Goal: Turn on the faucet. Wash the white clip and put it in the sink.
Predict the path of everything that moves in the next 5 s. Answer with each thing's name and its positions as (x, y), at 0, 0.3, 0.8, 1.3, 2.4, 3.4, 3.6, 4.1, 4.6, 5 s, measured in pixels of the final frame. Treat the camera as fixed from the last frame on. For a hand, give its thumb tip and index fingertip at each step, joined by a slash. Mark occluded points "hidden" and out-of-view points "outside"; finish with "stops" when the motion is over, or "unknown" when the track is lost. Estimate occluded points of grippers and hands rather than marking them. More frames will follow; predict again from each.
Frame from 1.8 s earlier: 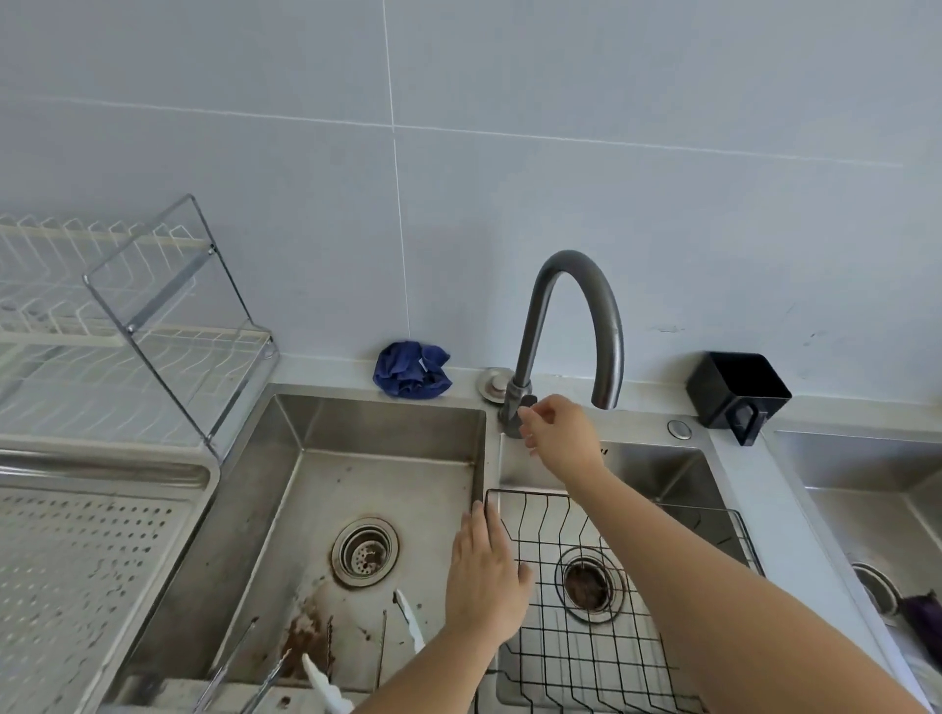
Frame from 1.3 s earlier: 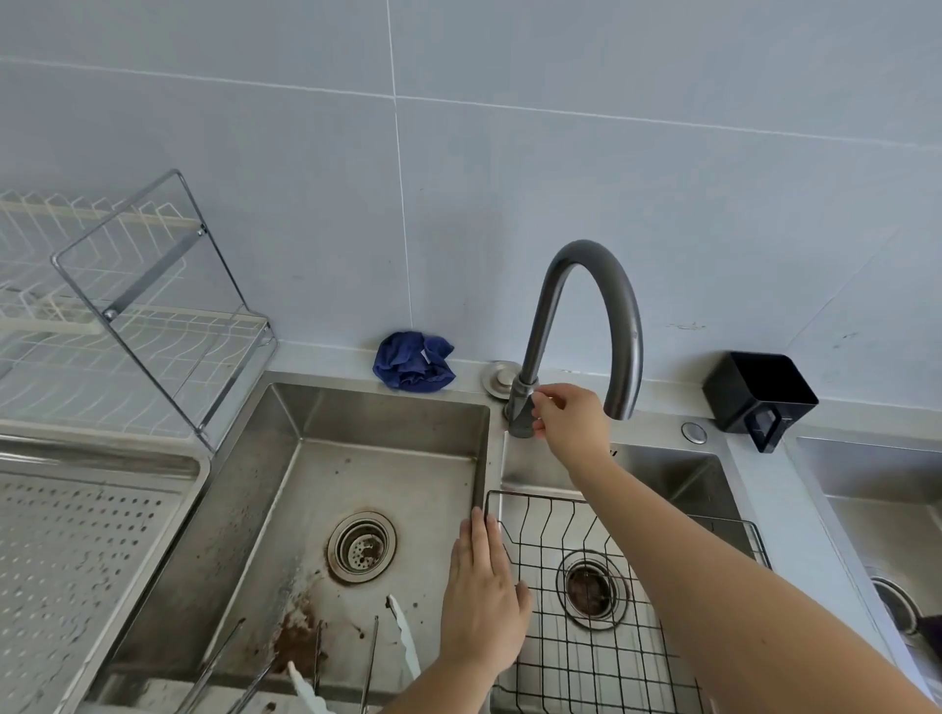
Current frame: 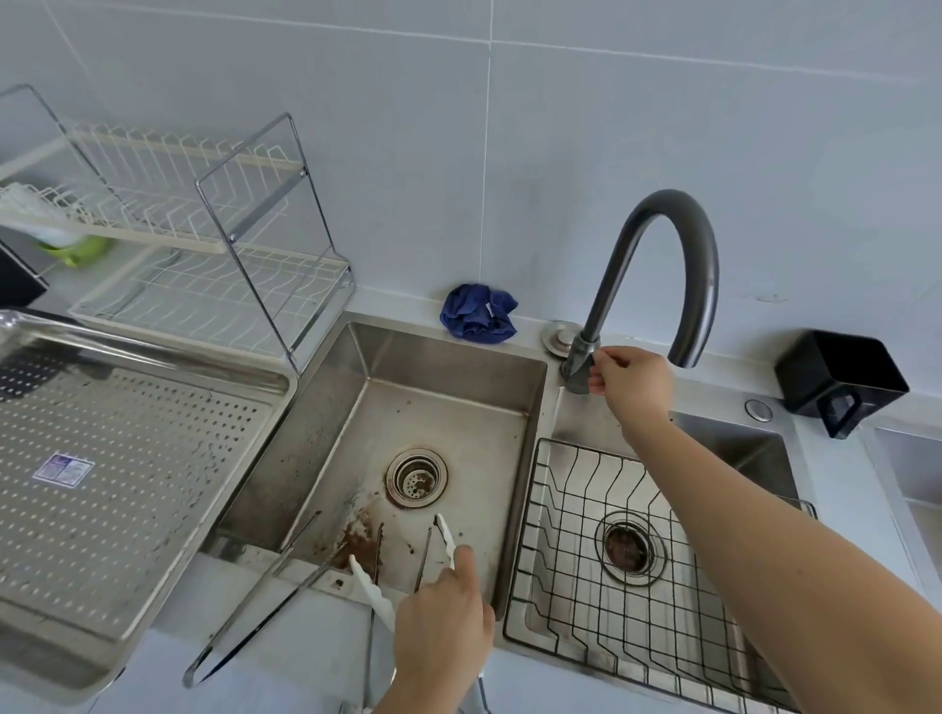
white plastic tongs: (419, 604) (424, 594) (433, 559) (446, 532) (533, 494) (567, 463) (566, 462) (562, 460) (555, 446) (579, 442)
left hand: (482, 591)/(464, 553) (478, 594)/(469, 558) (482, 571)/(479, 538) (474, 583)/(480, 552) (523, 520)/(528, 494) (542, 491)/(546, 498) (535, 490)/(535, 503) (536, 487)/(543, 482) (536, 477)/(543, 468) (567, 470)/(568, 460)
right hand: (604, 353)/(595, 356) (602, 358)/(593, 360) (601, 363)/(590, 365) (608, 400)/(601, 398) (569, 469)/(556, 480) (609, 453)/(592, 454) (601, 467)/(586, 458) (607, 452)/(592, 453) (600, 465)/(597, 446) (591, 455)/(613, 431)

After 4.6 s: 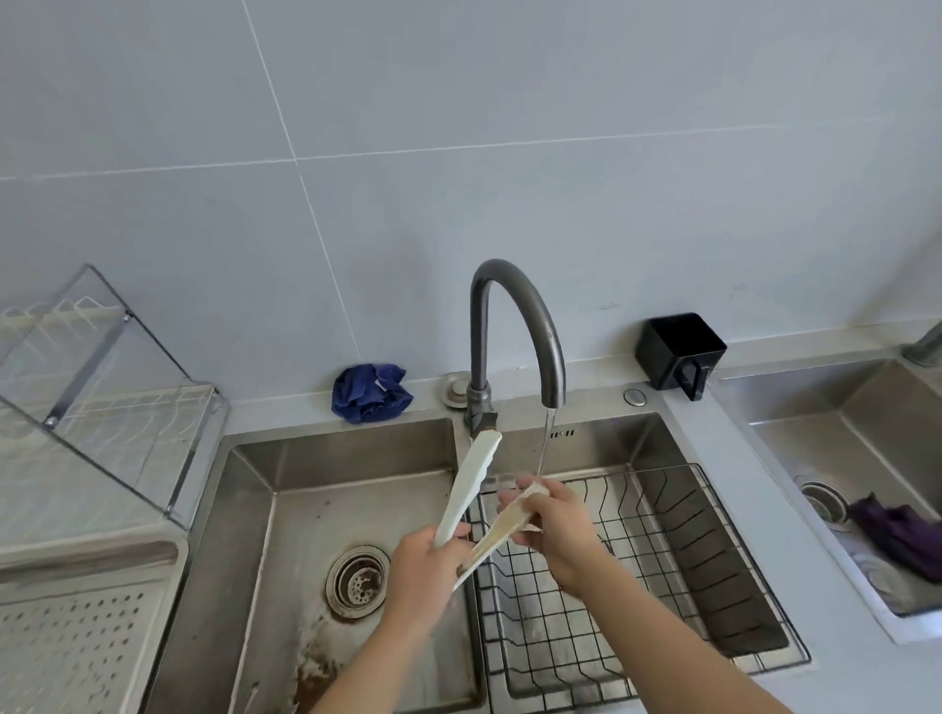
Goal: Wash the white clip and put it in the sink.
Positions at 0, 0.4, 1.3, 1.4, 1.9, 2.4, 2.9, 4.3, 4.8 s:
white plastic tongs: (477, 520) (491, 508) (497, 510) (499, 510) (496, 523) (493, 520) (495, 521) (481, 512) (484, 523)
left hand: (471, 550)/(476, 535) (498, 530)/(496, 516) (510, 516)/(518, 498) (513, 522)/(520, 503) (505, 535)/(513, 540) (492, 527)/(502, 532) (492, 523)/(502, 531) (468, 497)/(484, 519) (468, 525)/(463, 546)
right hand: (527, 506)/(519, 488) (516, 500)/(528, 468) (514, 487)/(509, 502) (519, 471)/(515, 478) (531, 445)/(504, 457) (536, 440)/(526, 455) (542, 428)/(534, 453) (520, 437)/(515, 444) (534, 482)/(515, 486)

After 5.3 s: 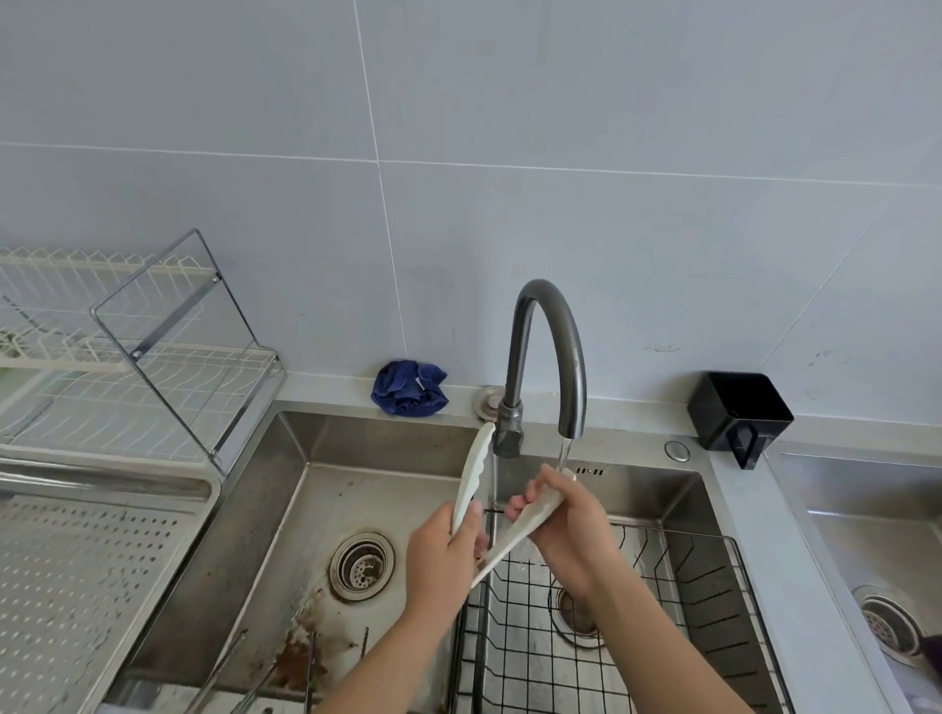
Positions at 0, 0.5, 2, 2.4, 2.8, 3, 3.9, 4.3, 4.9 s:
white plastic tongs: (489, 523) (537, 497) (487, 542) (491, 540) (495, 536) (488, 538) (493, 516) (482, 509) (481, 517)
left hand: (475, 503)/(484, 528) (534, 485)/(542, 523) (486, 576)/(504, 549) (481, 586)/(498, 570) (483, 585)/(500, 570) (470, 577)/(496, 560) (482, 521)/(465, 555) (478, 512)/(479, 536) (472, 517)/(463, 548)
right hand: (534, 474)/(535, 484) (584, 442)/(570, 461) (571, 481)/(556, 488) (540, 489)/(528, 508) (542, 501)/(529, 502) (545, 492)/(532, 499) (553, 505)/(546, 515) (539, 516)/(540, 498) (543, 505)/(530, 494)

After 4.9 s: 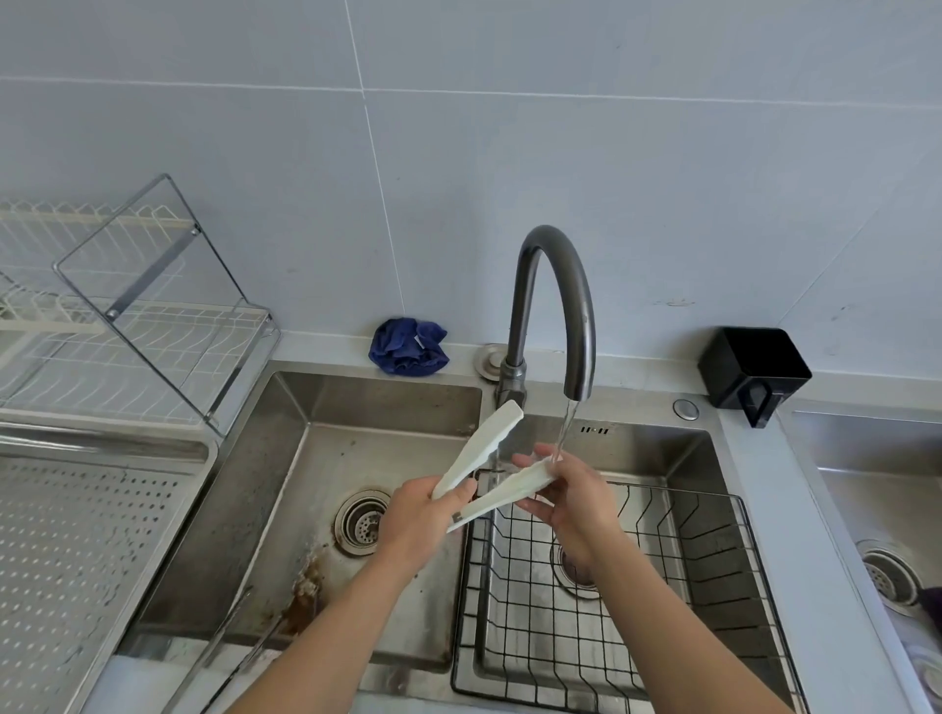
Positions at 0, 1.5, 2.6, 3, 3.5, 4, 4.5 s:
white plastic tongs: (483, 478) (486, 499) (519, 478) (566, 480) (535, 474) (510, 463) (545, 444)
left hand: (473, 480)/(464, 509) (483, 505)/(492, 542) (512, 482)/(522, 488) (561, 503)/(575, 489) (540, 503)/(535, 484) (521, 493)/(524, 448) (563, 448)/(565, 458)
right hand: (546, 466)/(532, 455) (560, 443)/(528, 446) (558, 446)/(559, 429) (588, 444)/(593, 424) (573, 434)/(550, 440) (518, 436)/(511, 434) (554, 439)/(531, 423)

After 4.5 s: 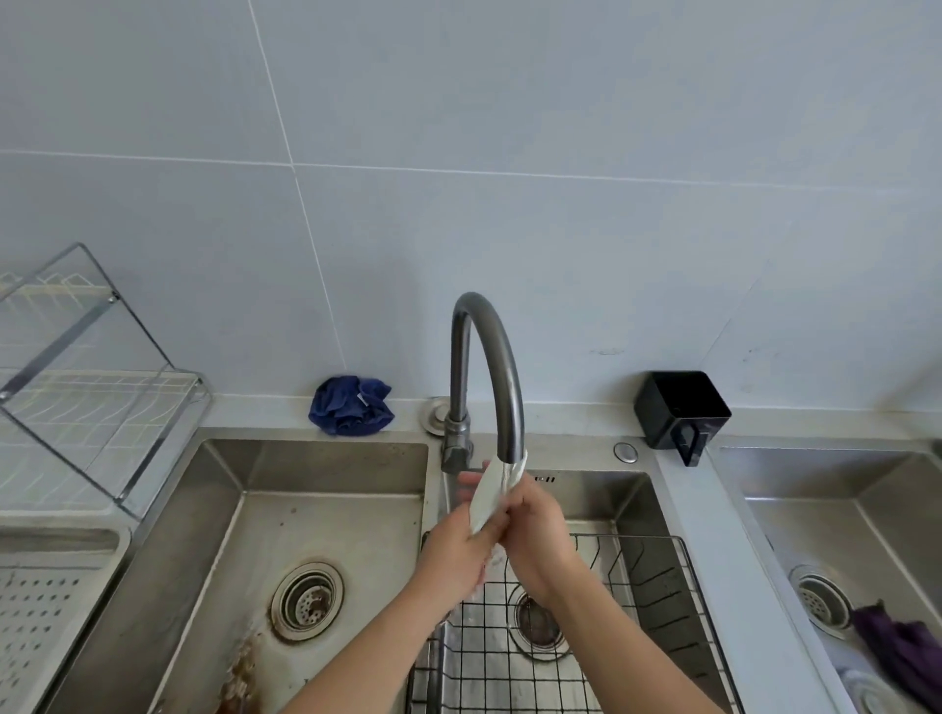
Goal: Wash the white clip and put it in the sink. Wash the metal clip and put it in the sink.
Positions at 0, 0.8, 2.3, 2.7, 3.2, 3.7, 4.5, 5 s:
white plastic tongs: (489, 504) (484, 507) (538, 566) (561, 615) (590, 632) (591, 637) (615, 649) (615, 649)
left hand: (506, 506)/(510, 516) (513, 556)/(503, 562) (490, 646)/(485, 631) (485, 680)/(477, 624) (479, 686)/(466, 639) (478, 694)/(464, 646) outside outside
right hand: (497, 498)/(475, 481) (458, 457)/(480, 433) (498, 585)/(543, 503) (537, 651)/(582, 555) (560, 657)/(623, 582) (555, 653)/(615, 586) (473, 695)/(487, 659) (472, 696)/(487, 658)

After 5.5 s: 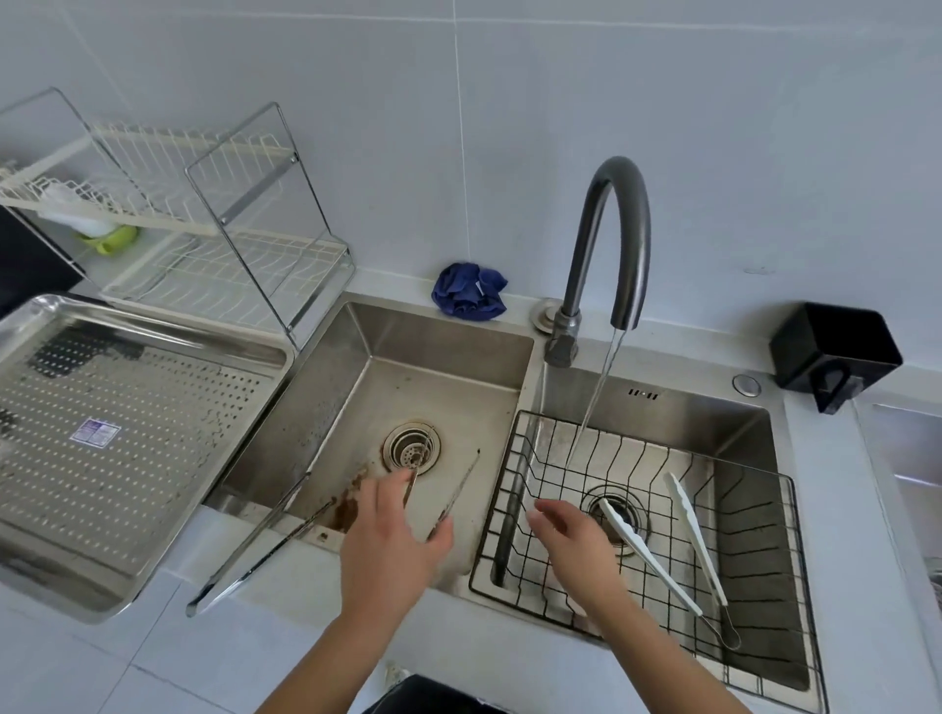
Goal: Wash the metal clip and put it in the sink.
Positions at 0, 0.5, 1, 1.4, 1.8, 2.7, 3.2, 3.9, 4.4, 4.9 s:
short metal tongs: (422, 515) (492, 491) (501, 471) (501, 475) (511, 472) (542, 464) (539, 461) (541, 467) (542, 458) (550, 456)
left hand: (450, 524)/(408, 478) (498, 504)/(484, 459) (504, 489)/(515, 491) (504, 494)/(520, 495) (512, 492)/(515, 506) (547, 478)/(557, 484) (540, 477)/(550, 484) (544, 465)/(558, 472) (536, 441)/(559, 461) (545, 438)/(572, 454)
right hand: (530, 510)/(532, 502) (512, 471)/(513, 486) (546, 415)/(527, 447) (543, 434)/(528, 450) (549, 434)/(533, 444) (582, 428)/(564, 428) (571, 429)/(554, 433) (590, 404)/(571, 420) (584, 390)/(576, 389) (609, 376)/(586, 401)

